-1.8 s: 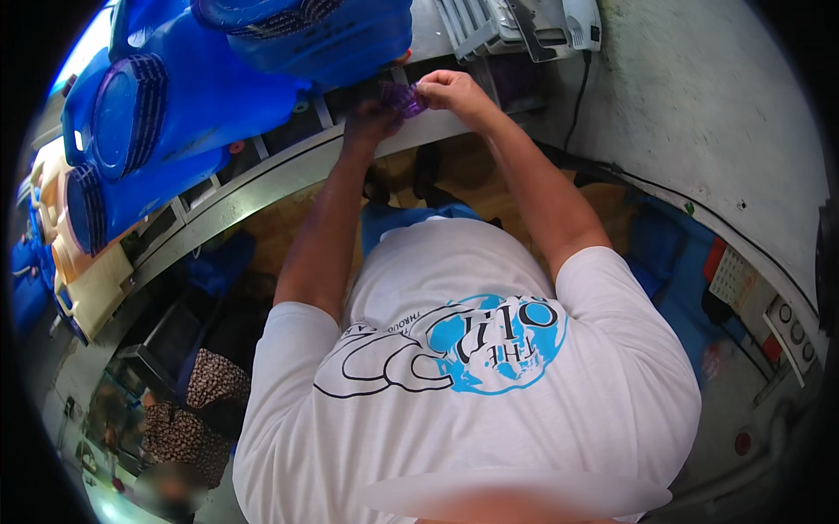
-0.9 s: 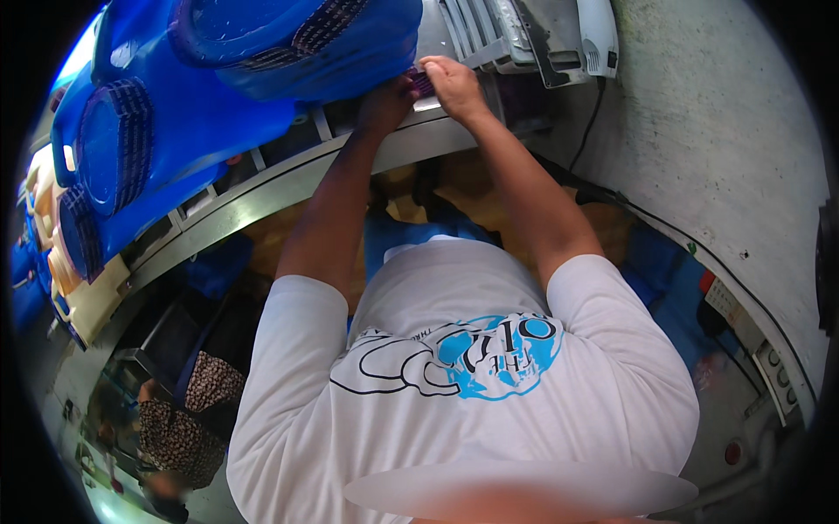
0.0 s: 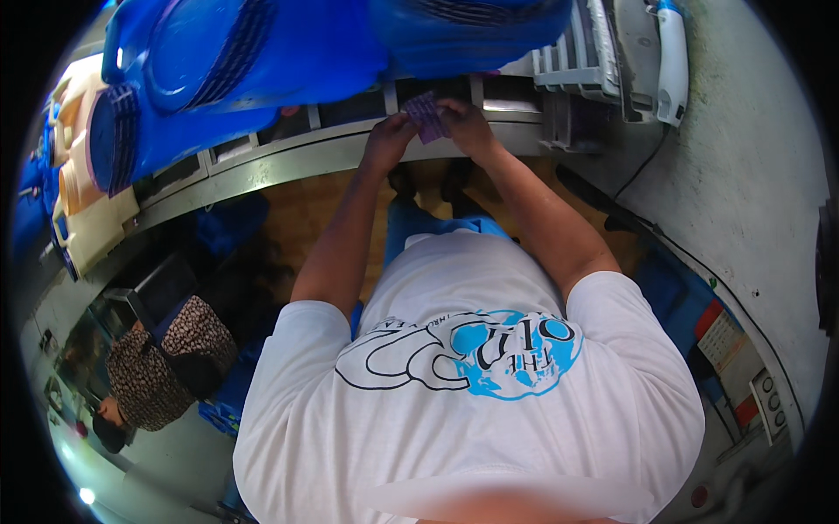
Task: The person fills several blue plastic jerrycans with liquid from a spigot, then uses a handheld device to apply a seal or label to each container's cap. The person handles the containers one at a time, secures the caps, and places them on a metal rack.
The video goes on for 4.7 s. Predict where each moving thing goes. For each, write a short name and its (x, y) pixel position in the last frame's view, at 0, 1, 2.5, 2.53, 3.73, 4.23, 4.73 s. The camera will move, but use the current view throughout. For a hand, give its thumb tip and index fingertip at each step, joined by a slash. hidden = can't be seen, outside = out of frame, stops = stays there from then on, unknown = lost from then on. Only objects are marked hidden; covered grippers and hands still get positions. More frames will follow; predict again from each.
purple plastic shrink seal: (423, 117) (393, 97) hidden hidden hidden hidden hidden
purple plastic shrink seal: hidden hidden (496, 148) (477, 154) (312, 144) (316, 138) (314, 127)
left hand: (418, 122)/(417, 117) (385, 111)/(386, 118) (437, 149)/(438, 129) (436, 149)/(439, 130) (288, 145)/(297, 138) (299, 139)/(306, 136) (303, 136)/(309, 133)
right hand: (436, 112)/(434, 106) (393, 85)/(402, 81) (510, 150)/(507, 153) (494, 143)/(490, 148) (316, 139)/(323, 124) (320, 135)/(328, 128) (315, 127)/(325, 125)

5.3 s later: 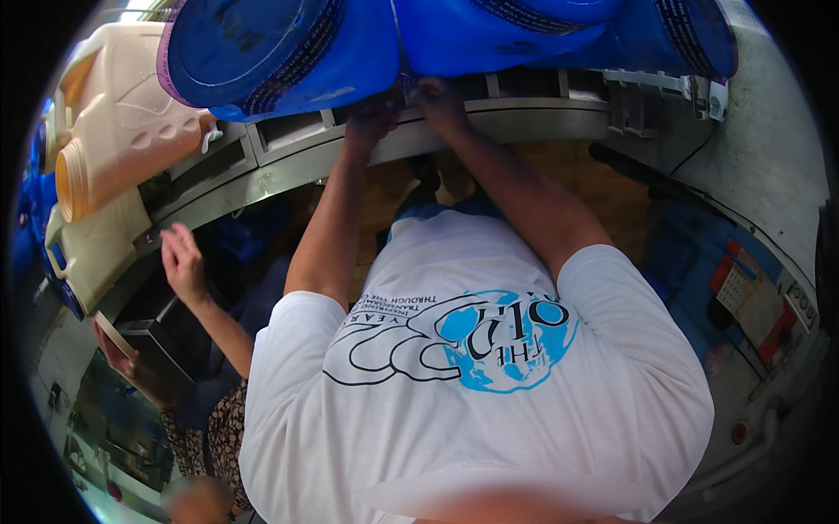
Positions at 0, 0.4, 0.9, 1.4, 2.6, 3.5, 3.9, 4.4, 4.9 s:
white heat gun with blue nozzle: (717, 100) (717, 100) (717, 100) (708, 79) (624, 109) (622, 107) (621, 107) (618, 104) (624, 99)
left hand: (390, 106)/(393, 112) (393, 106)/(392, 100) (393, 86)/(396, 75) (447, 108)/(448, 105) (547, 46)/(551, 51) (552, 48)/(555, 53) (553, 50)/(554, 54) (547, 47)/(553, 52) (552, 49)/(557, 58)
right hand: (409, 92)/(414, 85) (381, 105)/(382, 87) (550, 110)/(553, 97) (708, 88)/(724, 88) (639, 132)/(622, 120) (630, 136)/(617, 122) (627, 135)/(615, 120) (626, 132)/(613, 117) (633, 122)/(616, 111)

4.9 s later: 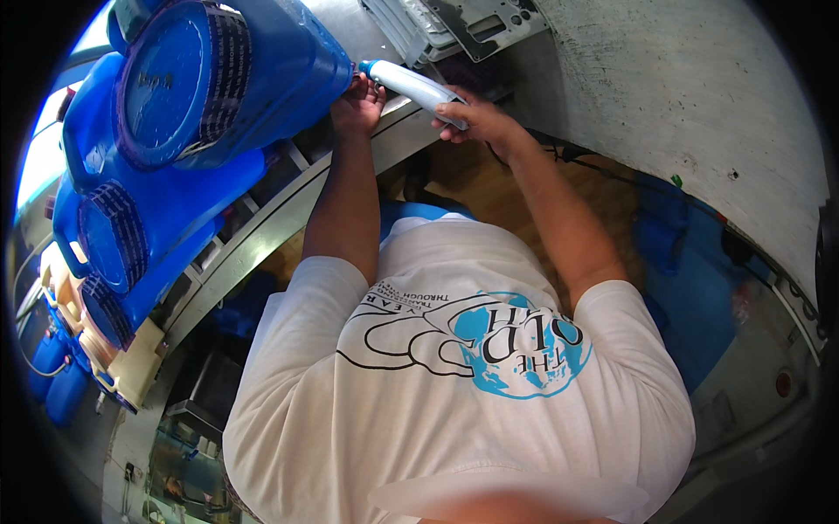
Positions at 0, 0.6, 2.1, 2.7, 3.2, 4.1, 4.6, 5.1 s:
white heat gun with blue nozzle: (413, 89) (410, 102) (402, 131) (391, 120) (400, 127) (378, 122) (346, 175) (321, 184)
left hand: (343, 77)/(353, 80) (331, 90)/(341, 94) (319, 84)/(337, 85) (319, 84)/(333, 84) (322, 85)/(339, 86) (313, 141)/(328, 136) (274, 146)/(288, 141) (275, 138)/(288, 132)
right hand: (437, 109)/(433, 99) (437, 120)/(428, 111) (425, 151)/(417, 136) (413, 151)/(409, 122) (419, 160)/(418, 131) (395, 151)/(413, 108) (371, 193)/(376, 164) (344, 203)/(349, 173)

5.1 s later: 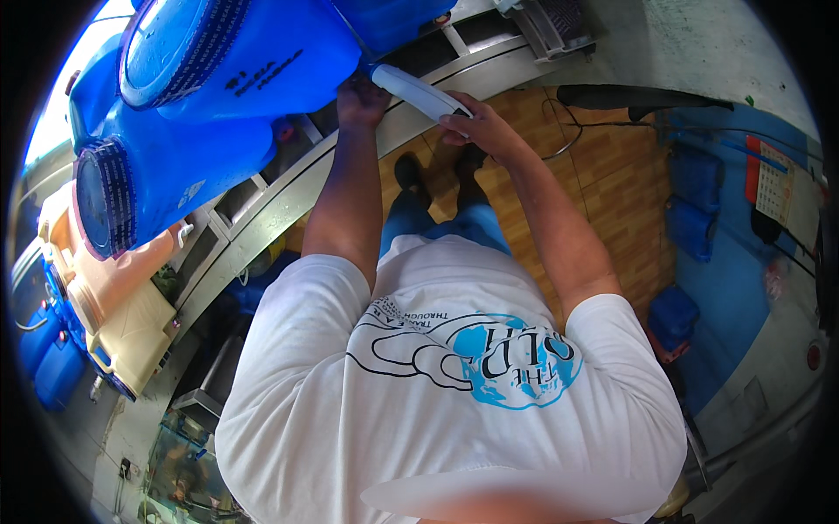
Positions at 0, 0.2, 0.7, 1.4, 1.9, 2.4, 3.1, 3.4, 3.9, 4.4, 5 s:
white heat gun with blue nozzle: (419, 96) (419, 95) (422, 91) (417, 109) (416, 98) (411, 84) (358, 135) (350, 139) (338, 140) (336, 140) (332, 154)
left hand: (348, 68)/(362, 63) (346, 70)/(361, 65) (343, 70)/(363, 69) (344, 72)/(363, 67) (340, 79)/(362, 78) (298, 147)/(313, 141) (285, 126)/(295, 124) (283, 125)/(289, 123) (278, 120)/(291, 111) (281, 123)/(296, 119) (279, 127)/(294, 119)
right hand: (442, 120)/(440, 99) (441, 119)/(441, 98) (443, 111)/(442, 94) (443, 129)/(436, 114) (441, 121)/(440, 102) (434, 109)/(436, 80) (384, 166)/(386, 129) (375, 170)/(377, 133) (362, 171)/(363, 133) (363, 168)/(360, 134) (361, 182)/(357, 143)

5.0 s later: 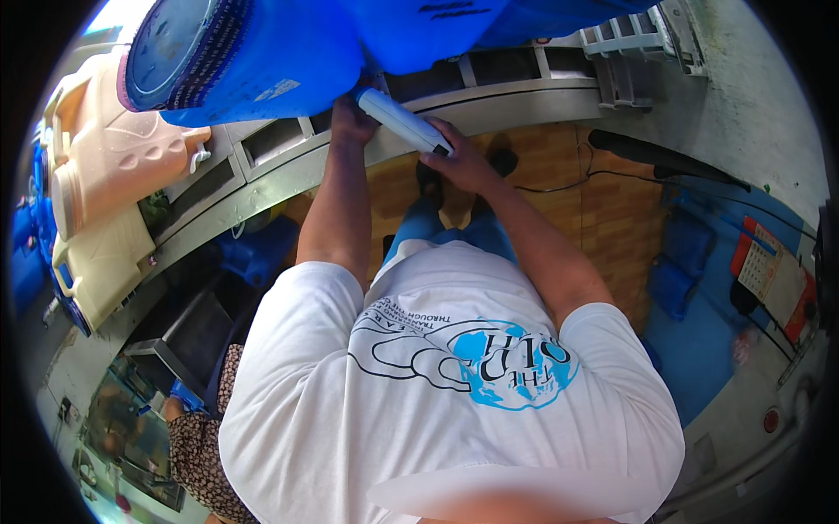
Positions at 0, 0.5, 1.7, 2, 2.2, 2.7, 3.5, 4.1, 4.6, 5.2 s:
white heat gun with blue nozzle: (402, 122) (417, 114) (473, 119) (679, 80) (710, 30) hidden hidden hidden hidden hidden
left hand: (346, 79)/(363, 77) (343, 86)/(363, 84) (437, 196)/(461, 86) unknown
right hand: (424, 158)/(429, 120) (436, 149)/(441, 118) (519, 147)/(498, 112) (710, 129)/(695, 89) (742, 85)/(727, 50) unknown

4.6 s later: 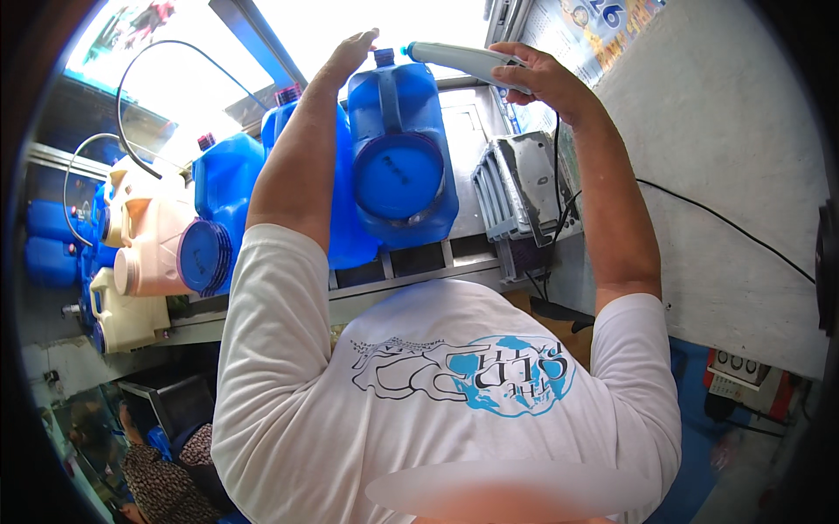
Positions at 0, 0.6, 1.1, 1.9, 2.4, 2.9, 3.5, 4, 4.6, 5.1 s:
white heat gun with blue nozzle: (468, 62) (455, 60) (392, 61) (354, 67) (351, 67) (349, 68) (344, 74) (358, 65) (341, 71) (350, 80)
left hand: (375, 29)/(373, 34) (347, 23)/(352, 26) (294, 92)/(284, 75) (286, 92)/(278, 77) (281, 88)/(277, 75) (290, 86)/(287, 72) (287, 75)/(290, 73) (261, 130)/(247, 118) (219, 193)/(209, 167) (297, 72)/(306, 74)
right hand: (491, 73)/(493, 52) (483, 70)/(483, 48) (420, 62)/(425, 40) (374, 66)/(379, 43) (371, 67)/(377, 44) (369, 67)/(376, 43) (360, 76)/(370, 47) (375, 65)/(391, 42) (352, 73)/(368, 41) (363, 81)/(381, 51)

